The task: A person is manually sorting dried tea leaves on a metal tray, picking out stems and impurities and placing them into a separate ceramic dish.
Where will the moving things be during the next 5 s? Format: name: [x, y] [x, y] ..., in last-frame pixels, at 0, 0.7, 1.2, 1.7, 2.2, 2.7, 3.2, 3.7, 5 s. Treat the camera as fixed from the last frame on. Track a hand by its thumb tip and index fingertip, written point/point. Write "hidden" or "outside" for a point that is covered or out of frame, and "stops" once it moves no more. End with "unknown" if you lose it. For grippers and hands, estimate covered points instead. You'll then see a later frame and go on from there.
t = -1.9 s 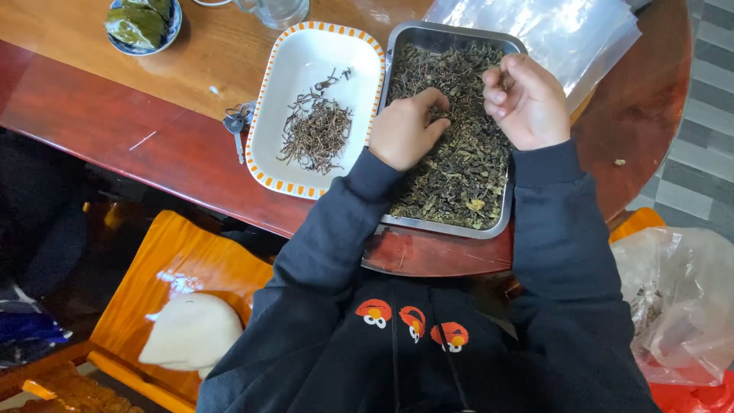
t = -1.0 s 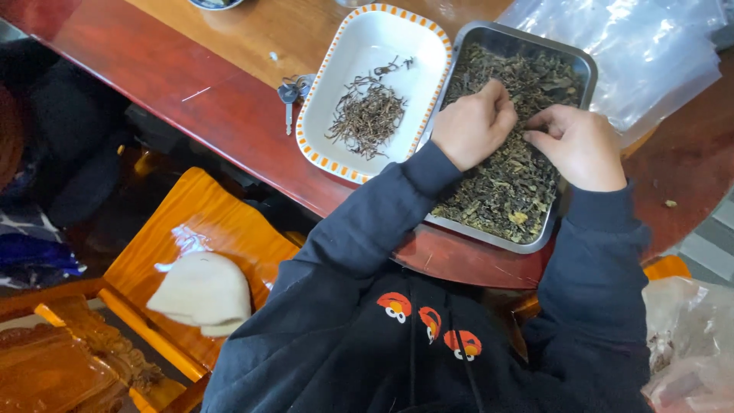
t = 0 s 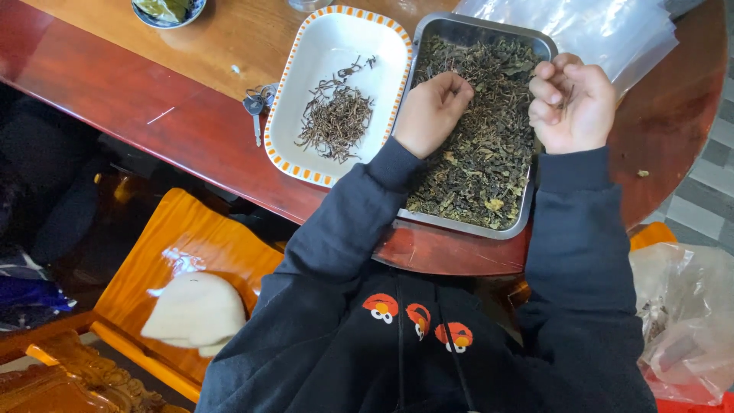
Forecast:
small bunch of brown tea stems: [562, 96] [549, 103] [539, 109] [462, 122] [463, 133] [426, 128] hidden hidden hidden
small clump of dried tea leaves: hidden hidden hidden [548, 154] [548, 154] [540, 173] [534, 195] [539, 196] [528, 213]
left hand: [469, 92]/[465, 101] [471, 76]/[458, 104] [456, 80]/[471, 104] [466, 106]/[473, 126] [473, 103]/[480, 121] [444, 97]/[455, 112] [338, 93]/[337, 100] [366, 93]/[340, 118] [419, 144]/[399, 157]
right hand: [564, 71]/[565, 68] [479, 122]/[486, 123] [543, 70]/[545, 81] [439, 126]/[427, 109] [633, 149]/[655, 136] [541, 172]/[547, 141] [548, 184]/[535, 172] [530, 217]/[536, 165] [545, 204]/[539, 197]

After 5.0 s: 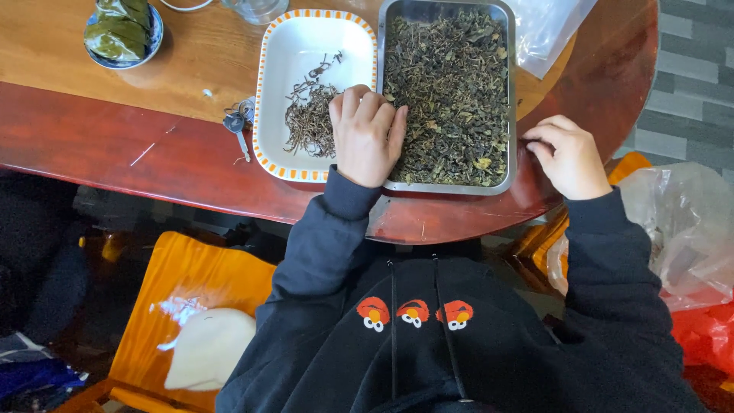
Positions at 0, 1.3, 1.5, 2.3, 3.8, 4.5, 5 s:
left hand: [405, 104]/[389, 122] [403, 125]/[407, 123] [406, 144]/[411, 141] [408, 99]/[405, 100] [410, 67]/[416, 67] [422, 67]/[425, 66] [424, 70]/[434, 65]
right hand: [533, 142]/[526, 137] [554, 86]/[550, 87] [505, 123]/[501, 104] [435, 220]/[432, 223] [455, 97]/[463, 106] stops

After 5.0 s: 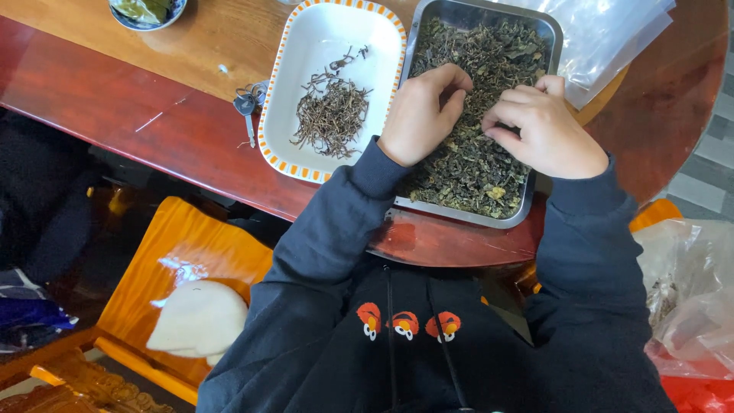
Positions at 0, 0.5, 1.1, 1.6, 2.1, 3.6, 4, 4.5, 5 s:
left hand: [455, 92]/[466, 89] [457, 100]/[465, 98] [474, 109]/[468, 106] [425, 68]/[423, 69] [425, 73]/[436, 70] [426, 62]/[433, 68] [440, 61]/[443, 73] [449, 69]/[435, 72] [424, 69]/[433, 62]
right hand: [487, 129]/[490, 135] [487, 117]/[490, 125] [480, 96]/[480, 106] [476, 97]/[473, 96] [478, 104]/[482, 104] [545, 59]/[553, 60] [541, 70]/[538, 53] [523, 74]/[517, 79] [483, 48]/[484, 55]

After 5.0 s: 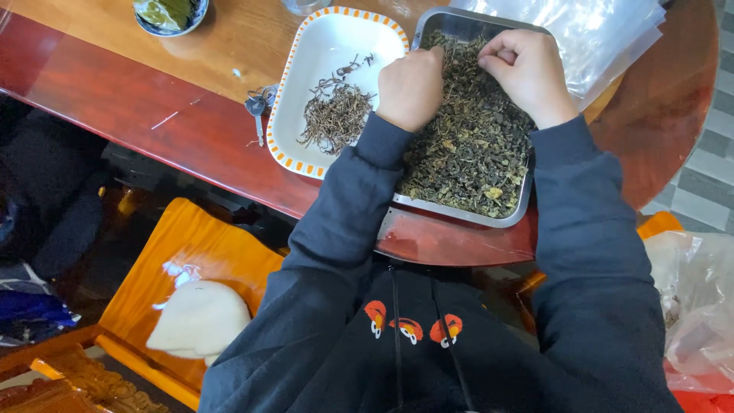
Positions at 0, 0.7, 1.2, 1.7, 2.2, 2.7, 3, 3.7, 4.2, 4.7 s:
left hand: [424, 74]/[433, 68] [458, 81]/[471, 76] [488, 98]/[475, 83] [469, 78]/[462, 81] [462, 69]/[465, 61] [459, 74]/[462, 70] [447, 75]/[455, 67] [456, 35]/[458, 57] [464, 41]/[475, 52] [507, 89]/[511, 55]
right hand: [480, 55]/[480, 61] [502, 66]/[505, 75] [511, 65]/[518, 71] [508, 71]/[512, 76] [495, 72]/[492, 73] [484, 62]/[483, 63] [490, 81]/[488, 86] [497, 89]/[497, 97] [508, 79]/[507, 88] [513, 70]/[512, 74]

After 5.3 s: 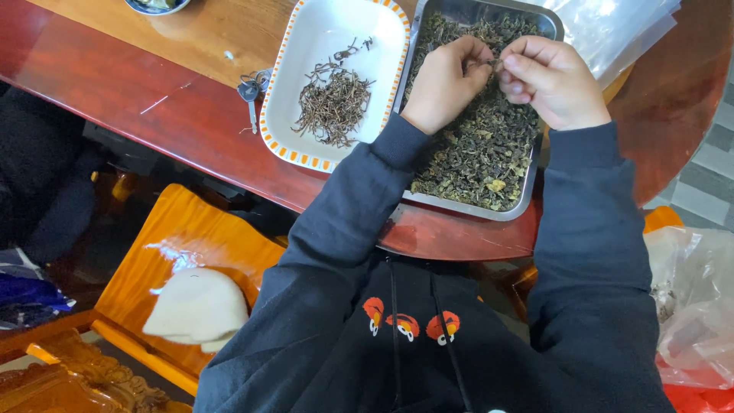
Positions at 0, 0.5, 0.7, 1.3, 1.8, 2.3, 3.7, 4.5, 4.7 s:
left hand: [483, 68]/[489, 61] [485, 73]/[486, 70] [484, 69]/[477, 70] [434, 71]/[450, 61] [468, 53]/[473, 53] [463, 43]/[460, 39] [472, 130]/[464, 128] [453, 98]/[455, 99] [437, 74]/[440, 79]
right hand: [504, 61]/[505, 68] [498, 63]/[503, 66] [501, 56]/[502, 60] [554, 25]/[562, 27] [566, 22]/[560, 21] [578, 10]/[561, 32] [541, 37]/[544, 44] [520, 57]/[516, 62] [494, 80]/[487, 80]

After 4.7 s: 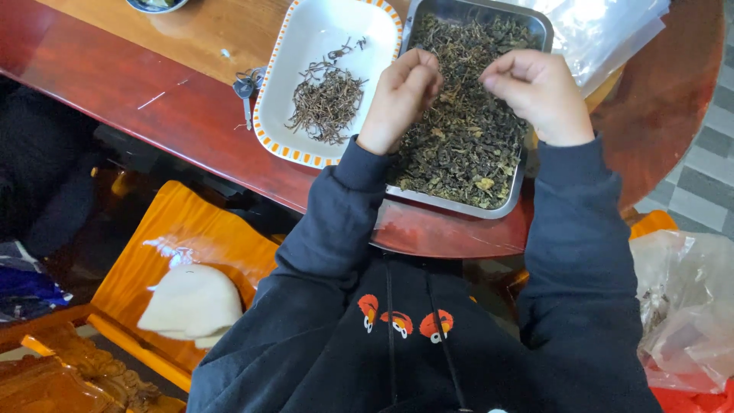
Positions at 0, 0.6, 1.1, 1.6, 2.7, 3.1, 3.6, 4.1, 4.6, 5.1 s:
left hand: [430, 72]/[432, 77] [431, 97]/[443, 99] [427, 105]/[435, 109] [439, 90]/[444, 85] [445, 81]/[440, 76] [452, 76]/[449, 78] [451, 79]/[447, 78] [451, 76]/[448, 79] [426, 62]/[421, 62] [437, 63]/[437, 79]
right hand: [486, 79]/[479, 78] [475, 92]/[472, 92] [512, 63]/[508, 59] [485, 61]/[480, 61] [509, 41]/[517, 45] [457, 82]/[457, 75] [467, 85]/[467, 81] [458, 91]/[459, 83] [474, 96]/[472, 92] [472, 119]/[472, 120]

